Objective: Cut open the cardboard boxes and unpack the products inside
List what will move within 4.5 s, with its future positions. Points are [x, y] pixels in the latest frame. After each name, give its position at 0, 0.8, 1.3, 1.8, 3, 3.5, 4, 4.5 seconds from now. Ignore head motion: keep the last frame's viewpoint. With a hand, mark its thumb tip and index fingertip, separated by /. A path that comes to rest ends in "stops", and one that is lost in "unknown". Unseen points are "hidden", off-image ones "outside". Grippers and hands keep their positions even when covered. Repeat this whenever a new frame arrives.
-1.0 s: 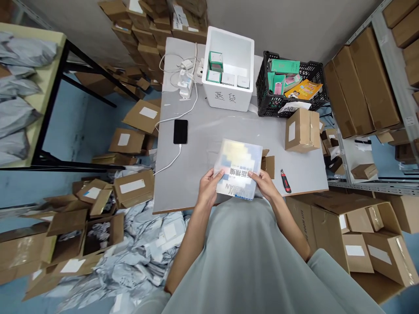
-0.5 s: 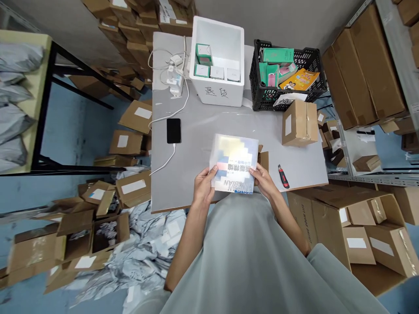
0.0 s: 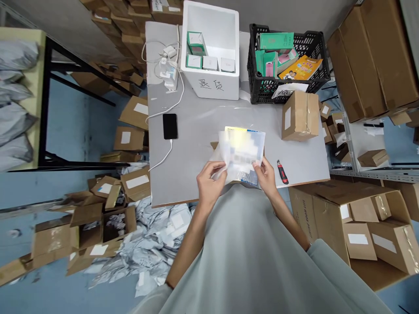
flat yellow and blue product pack: [244, 156] [245, 153] [237, 159] [233, 160] [179, 170] [197, 171] stops
translucent white wrapping sheet: [236, 157] [259, 162] [242, 164] [238, 167] [264, 158] [255, 173] [244, 182] [239, 162]
left hand: [224, 169]/[226, 166] [252, 174]/[250, 165] [249, 170]/[239, 153] [253, 181]/[255, 181] [163, 167]/[164, 166] [187, 158]/[185, 155] [238, 181]/[242, 166] [240, 174]/[239, 156]
right hand: [252, 162]/[250, 155] [258, 162]/[256, 159] [249, 164]/[247, 160] [250, 165]/[246, 164] [275, 154]/[277, 152] [267, 164]/[268, 162] [251, 162]/[257, 154] [251, 159]/[246, 157]

